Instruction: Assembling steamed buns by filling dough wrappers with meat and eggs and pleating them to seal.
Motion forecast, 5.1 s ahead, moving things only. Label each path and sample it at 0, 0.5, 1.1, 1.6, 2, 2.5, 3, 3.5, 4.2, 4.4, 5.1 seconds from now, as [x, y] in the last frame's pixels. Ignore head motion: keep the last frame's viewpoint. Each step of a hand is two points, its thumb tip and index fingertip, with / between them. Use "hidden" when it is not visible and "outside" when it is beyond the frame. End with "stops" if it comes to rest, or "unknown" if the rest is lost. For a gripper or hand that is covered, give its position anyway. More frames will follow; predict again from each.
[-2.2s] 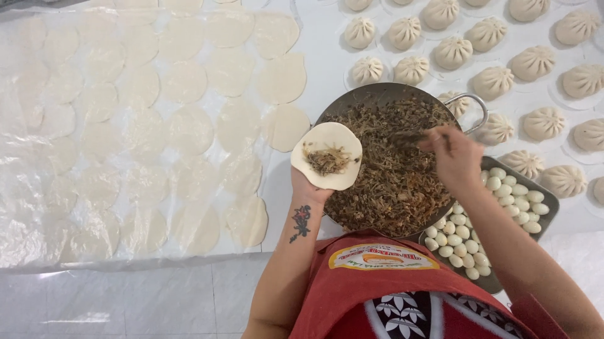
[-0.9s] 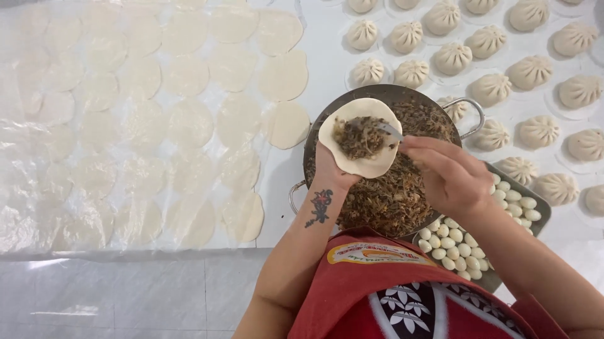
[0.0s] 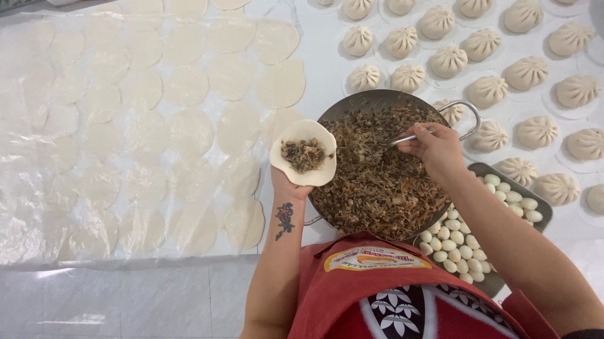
dough wrapper made into a pleated bun: [304, 153] [333, 141] [371, 149] [349, 147] [348, 135] [371, 147] [348, 157] [365, 160] [380, 158] [376, 163] [387, 176]
metal spoon: [404, 139] [450, 102] [422, 121] [462, 132] [406, 165] [417, 136] hidden hidden hidden hidden hidden
left hand: [301, 172]/[315, 170] [314, 165]/[330, 163] [315, 162]/[332, 160] [310, 162]/[327, 161] [314, 160]/[332, 159] [315, 154]/[334, 154] [359, 156]/[378, 164] [345, 163]/[367, 170] [320, 159]/[343, 163] [333, 149]/[359, 154] [361, 139]/[392, 148]
right hand: [420, 125]/[412, 130] [485, 75]/[475, 87] [461, 106]/[454, 112] [501, 130]/[489, 135] [447, 179]/[436, 184] [469, 141]/[452, 145] [410, 184]/[412, 173] [481, 192]/[493, 189] [388, 183]/[386, 174] [387, 170]/[385, 163] [409, 154]/[411, 147]

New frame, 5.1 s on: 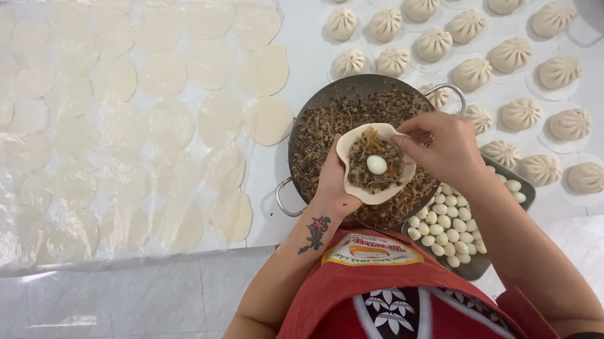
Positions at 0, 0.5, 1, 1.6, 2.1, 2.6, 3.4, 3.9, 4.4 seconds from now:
dough wrapper made into a pleated bun: [376, 163] [379, 171] [379, 173] [376, 170] [371, 175] [362, 160] [366, 162] [370, 167] [366, 156]
peeled quail egg: [377, 165] [379, 170] [382, 175] [375, 168] [372, 171] [367, 157] [366, 157] hidden hidden
left hand: [348, 125]/[380, 134] [355, 139]/[377, 144] [384, 169]/[369, 149] [380, 170]/[363, 146] [382, 172]/[376, 143] [371, 156]/[362, 132] [376, 158]/[365, 128] [373, 164]/[384, 141] [370, 151]/[372, 130]
right hand: [397, 139]/[399, 132] [396, 146]/[396, 136] [389, 152]/[386, 146] [392, 152]/[396, 144] [384, 160]/[385, 155] [391, 146]/[395, 139] [394, 152]/[396, 145] [386, 161]/[386, 158] [386, 157]/[387, 151]

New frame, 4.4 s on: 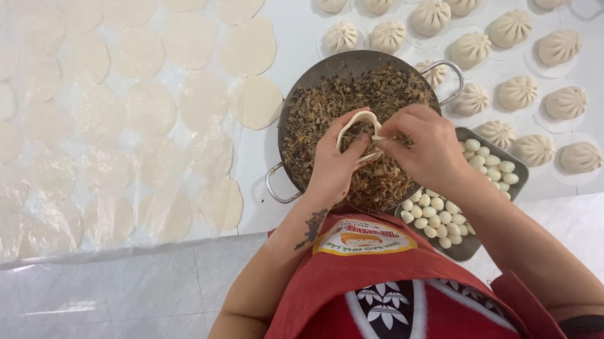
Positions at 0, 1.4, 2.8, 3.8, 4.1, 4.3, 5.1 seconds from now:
dough wrapper made into a pleated bun: [361, 138] [367, 134] [363, 128] [373, 132] [370, 151] [371, 149] [375, 165]
left hand: [365, 134]/[367, 111] [363, 132]/[368, 107] [360, 125]/[354, 98] [341, 103]/[381, 100] [355, 111]/[395, 126] [348, 113]/[395, 127] [360, 102]/[401, 136]
right hand: [381, 139]/[383, 133] [381, 138]/[379, 133] [376, 132]/[373, 128] [388, 142]/[388, 133] [382, 155]/[376, 146] [388, 153]/[384, 146] [389, 163]/[386, 154]

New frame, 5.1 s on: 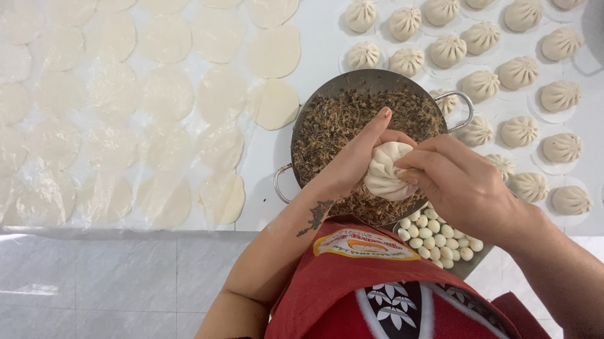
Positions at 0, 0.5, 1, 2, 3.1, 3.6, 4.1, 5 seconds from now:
dough wrapper made into a pleated bun: [391, 170] [389, 175] [396, 173] [391, 184] [361, 158] [361, 153] [377, 167] [387, 174]
left hand: [385, 110]/[418, 148] [392, 117]/[418, 156] [397, 129]/[420, 150] [397, 128]/[413, 161] [349, 122]/[380, 133] [350, 117]/[377, 127] [371, 123]/[398, 146] [377, 143]/[400, 151]
right hand: [406, 169]/[405, 160] [401, 173]/[400, 168] [409, 176]/[411, 168] [407, 184]/[401, 168] [476, 122]/[475, 124] [403, 158]/[400, 139] [390, 165]/[387, 158] [408, 170]/[403, 173]

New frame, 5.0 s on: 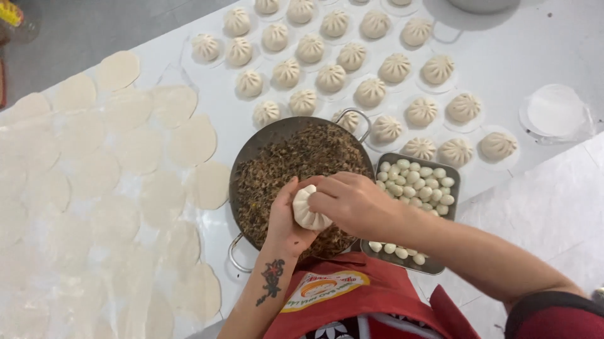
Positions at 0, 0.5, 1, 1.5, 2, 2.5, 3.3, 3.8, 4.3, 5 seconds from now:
dough wrapper made into a pleated bun: [312, 207] [302, 194] [301, 183] [235, 213] [186, 161] [210, 91] [214, 79] stops
round dough wrapper: [175, 105] [175, 105] [175, 105] [175, 105] [175, 105] [175, 105] [162, 104] [126, 127] [175, 155] [193, 202]
clear plastic sheet: [90, 221] [90, 221] [90, 221] [90, 221] [90, 221] [90, 221] [90, 221] outside [69, 245] [69, 245]
round white paper liner: hidden [559, 106] [375, 103] [215, 101] [146, 86] hidden hidden hidden hidden hidden
left hand: [297, 182]/[320, 180] [292, 161]/[313, 163] [278, 154]/[299, 150] [196, 196]/[216, 180] [130, 146]/[158, 133] [138, 142]/[159, 136] [158, 178]/[150, 170] [129, 151]/[142, 135] [145, 155]/[155, 147] [146, 216]/[176, 183]
right hand: [314, 203]/[312, 207] [516, 112]/[521, 105] [453, 78]/[454, 77] [227, 114]/[221, 115] [150, 141]/[129, 110] [187, 105]/[184, 76] [156, 105]/[167, 88] [124, 120]/[122, 113] [175, 118]/[178, 116] [169, 158]/[167, 156]

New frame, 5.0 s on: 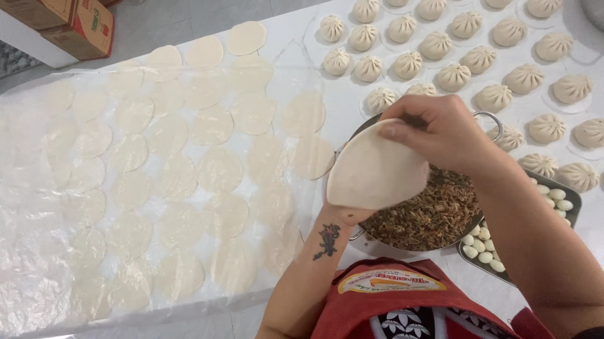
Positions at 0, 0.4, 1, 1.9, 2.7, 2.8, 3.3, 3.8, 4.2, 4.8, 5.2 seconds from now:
metal spoon: hidden hidden hidden [416, 139] [488, 111] [483, 115] [446, 162] [468, 126] [455, 156] [495, 124] [480, 140]
round dough wrapper: [379, 168] [441, 159] [356, 191] [345, 199] [373, 169] [388, 169] [410, 167] [390, 169] [364, 174] [406, 162] [425, 165]
left hand: [333, 171]/[356, 148] [388, 139]/[413, 109] [339, 174]/[345, 151] [329, 184]/[335, 164] [353, 153]/[366, 143] [373, 147]/[387, 138] [387, 147]/[398, 135] [375, 147]/[387, 136] [357, 148]/[367, 138] [390, 139]/[400, 129] [410, 140]/[432, 127]
right hand: [387, 121]/[382, 119] [452, 135]/[424, 121] [472, 184]/[460, 170] [422, 128]/[416, 135] [503, 88]/[496, 99] [497, 93]/[489, 102] [472, 186]/[463, 177] [486, 118]/[477, 122] [465, 140]/[460, 146] [521, 105]/[509, 112] [513, 130]/[495, 134]

